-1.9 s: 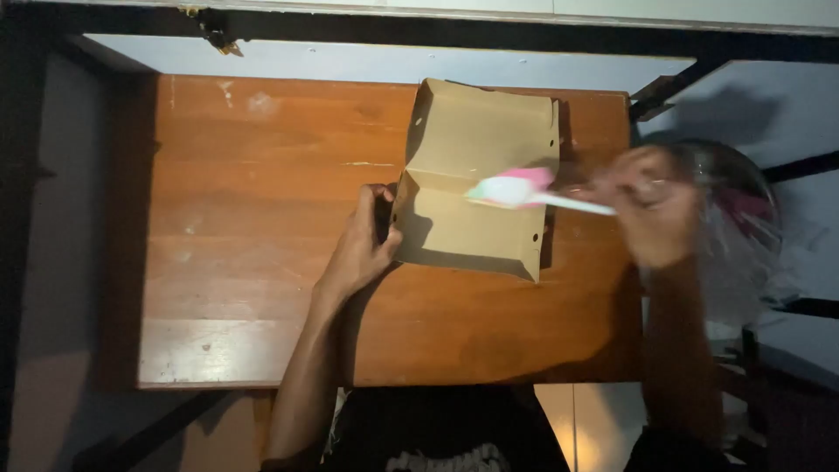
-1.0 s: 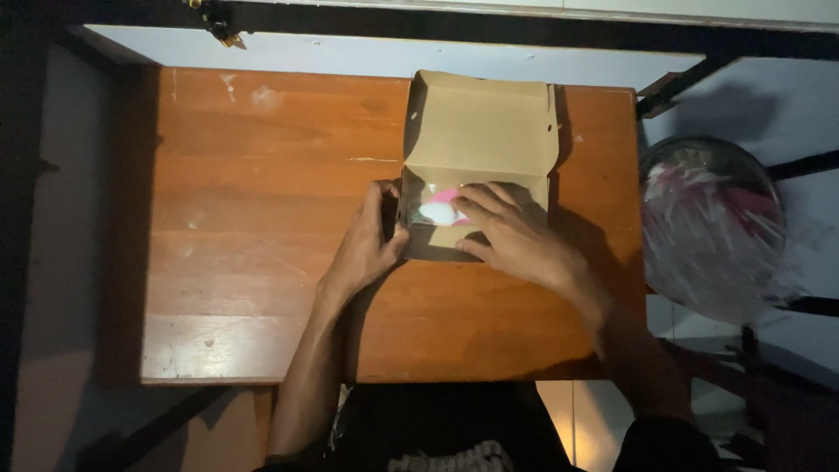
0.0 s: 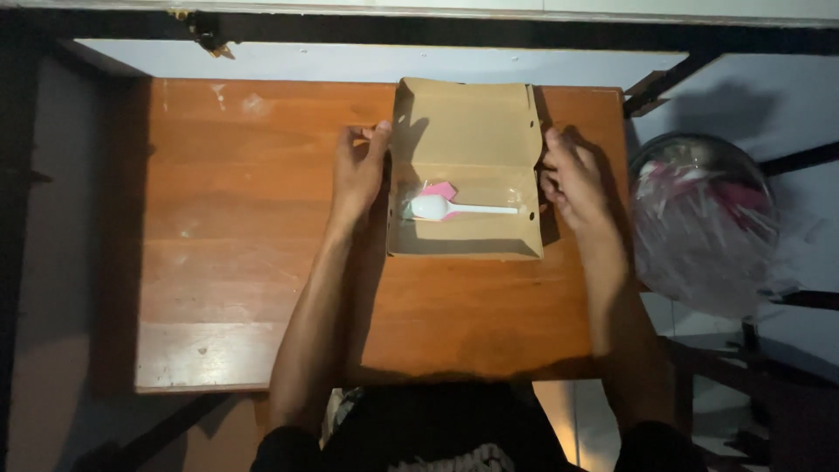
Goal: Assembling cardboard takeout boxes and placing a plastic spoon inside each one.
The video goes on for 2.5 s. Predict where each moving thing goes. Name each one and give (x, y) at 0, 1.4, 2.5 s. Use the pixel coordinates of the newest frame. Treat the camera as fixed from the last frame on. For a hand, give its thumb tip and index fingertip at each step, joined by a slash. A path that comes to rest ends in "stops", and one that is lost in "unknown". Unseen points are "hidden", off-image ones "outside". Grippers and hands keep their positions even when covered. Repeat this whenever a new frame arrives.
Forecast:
brown cardboard takeout box: (465, 169) (455, 230) (433, 191)
left hand: (382, 122)/(375, 136) (388, 275)/(380, 252) (463, 256)/(450, 226)
right hand: (548, 127)/(540, 146) (523, 291)/(521, 220) (482, 286)/(482, 207)

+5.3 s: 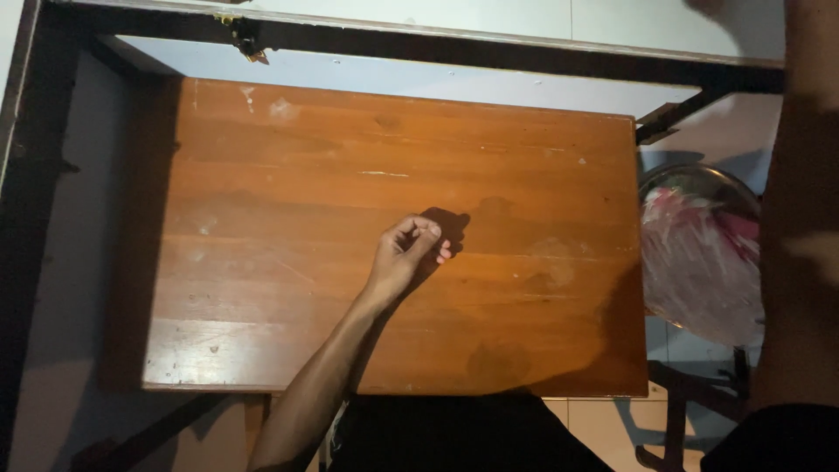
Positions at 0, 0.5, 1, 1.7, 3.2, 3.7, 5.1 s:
brown cardboard takeout box: hidden hidden (562, 11) (480, 181) (485, 214) (492, 194) (502, 197)
left hand: (436, 229)/(440, 231) (437, 229)/(441, 229) (431, 225)/(432, 227) (454, 252)/(441, 208) (421, 246)/(388, 184) (421, 258)/(424, 202) (443, 274)/(426, 196)

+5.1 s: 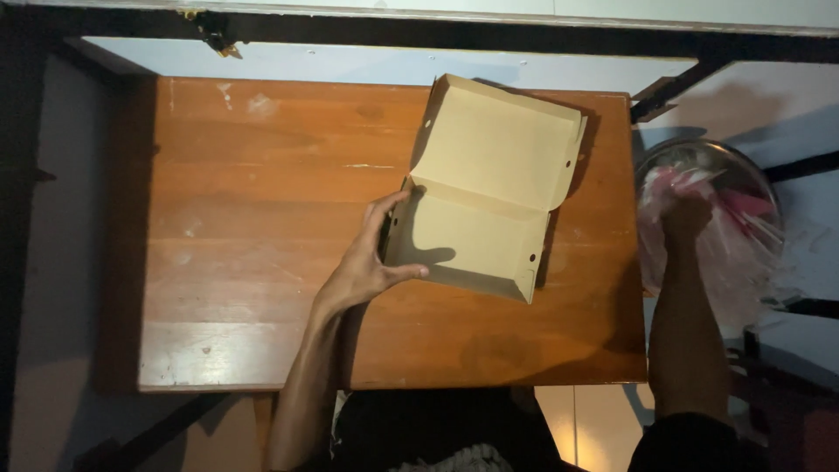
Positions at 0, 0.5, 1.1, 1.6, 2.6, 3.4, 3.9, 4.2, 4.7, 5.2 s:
brown cardboard takeout box: (485, 190) (477, 187) (472, 184) (472, 169) (472, 169) (472, 169) (472, 169) (472, 169) (472, 169) (466, 163)
wrapped white plastic spoon with pink napkin: hidden hidden (592, 136) (438, 202) (457, 205) (464, 200) (459, 208) (457, 211) (451, 211) (447, 210)
wrapped white plastic spoon with pink napkin: hidden hidden (588, 178) (454, 239) (436, 197) (738, 215) hidden hidden hidden hidden
left hand: (429, 271)/(408, 192) (429, 276)/(397, 190) (431, 275)/(395, 190) (411, 231)/(401, 226) (379, 200)/(381, 204) (448, 257)/(453, 205) (446, 273)/(443, 197) (443, 276)/(435, 199) (428, 241)/(445, 193) (392, 174)/(366, 141)
right hand: (667, 180)/(679, 189) (732, 206)/(743, 190) (630, 194)/(644, 180) (486, 239)/(493, 205) (554, 209)/(588, 148) (736, 226)/(763, 221) (552, 192)/(554, 179) (494, 230)/(478, 203) (516, 186)/(529, 172) (538, 175)/(546, 142)

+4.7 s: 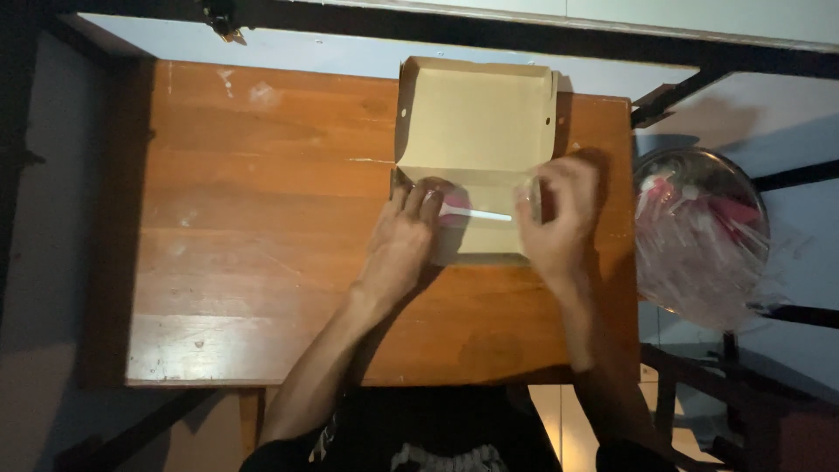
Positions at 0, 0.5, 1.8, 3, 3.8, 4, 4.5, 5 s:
brown cardboard takeout box: (473, 165) (473, 162) (472, 220) (454, 219) (407, 220) (411, 217) (428, 203) (443, 203)
left hand: (431, 239)/(450, 192) (397, 170)/(370, 136) (392, 203)/(379, 195) (388, 254)/(333, 234) (459, 284)/(447, 264) (463, 271)/(444, 241) (385, 240)/(357, 222) (380, 225)/(367, 213)
right hand: (522, 186)/(535, 173) (544, 176)/(551, 143) (531, 211)/(539, 169) (502, 270)/(509, 233) (469, 276)/(471, 220) (470, 274)/(476, 224) (480, 256)/(483, 223) (487, 273)/(520, 196)

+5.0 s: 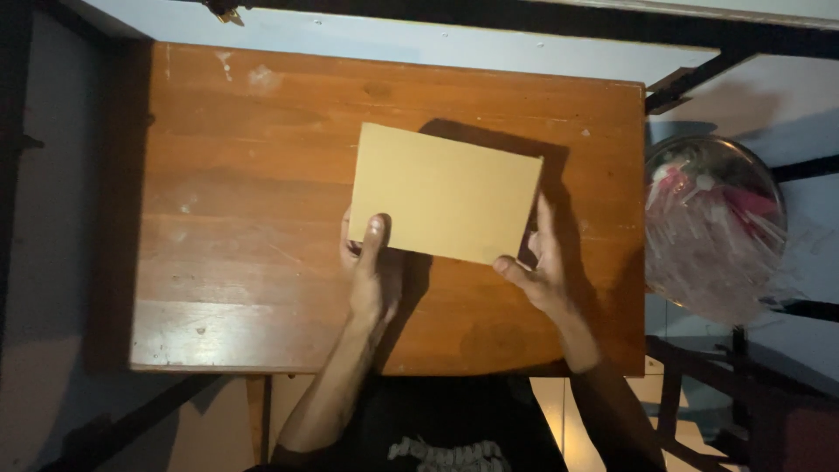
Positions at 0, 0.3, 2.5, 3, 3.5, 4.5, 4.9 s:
left hand: (381, 216)/(368, 203) (392, 213)/(392, 205) (431, 195)/(445, 190) (436, 196)/(446, 192) (413, 194)/(421, 183) (397, 178)/(381, 149) (404, 176)/(396, 155)
right hand: (490, 266)/(527, 187) (488, 267)/(497, 216) unknown

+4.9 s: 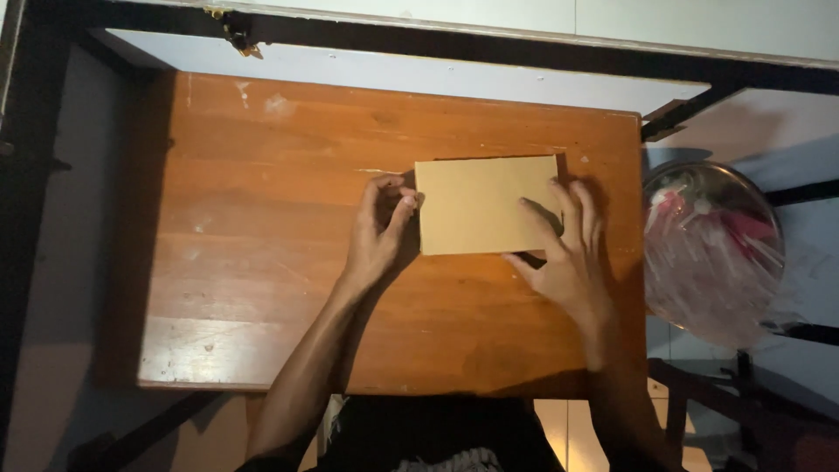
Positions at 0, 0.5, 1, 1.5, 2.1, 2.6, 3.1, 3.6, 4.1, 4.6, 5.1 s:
brown cardboard takeout box: (488, 205) (489, 193) (512, 218) (538, 214) (510, 224) (488, 232) (485, 234) (479, 227) (466, 221) stops
left hand: (412, 200)/(404, 180) (440, 231)/(406, 171) (440, 239)/(415, 172) (424, 250)/(443, 238) (451, 255)/(461, 208) (442, 230)/(447, 215) (440, 232)/(444, 230) (416, 239)/(437, 202) (391, 232)/(420, 191) (394, 211)/(399, 191) (401, 211)/(402, 193)
right hand: (510, 249)/(521, 204) (511, 242)/(535, 207) (568, 260)/(621, 225) (676, 231)/(682, 226) (557, 212)/(579, 184) (511, 242)/(511, 220) (466, 238)/(465, 225) (604, 220)/(611, 210) (655, 277)/(668, 278) (749, 256)/(744, 260) outside

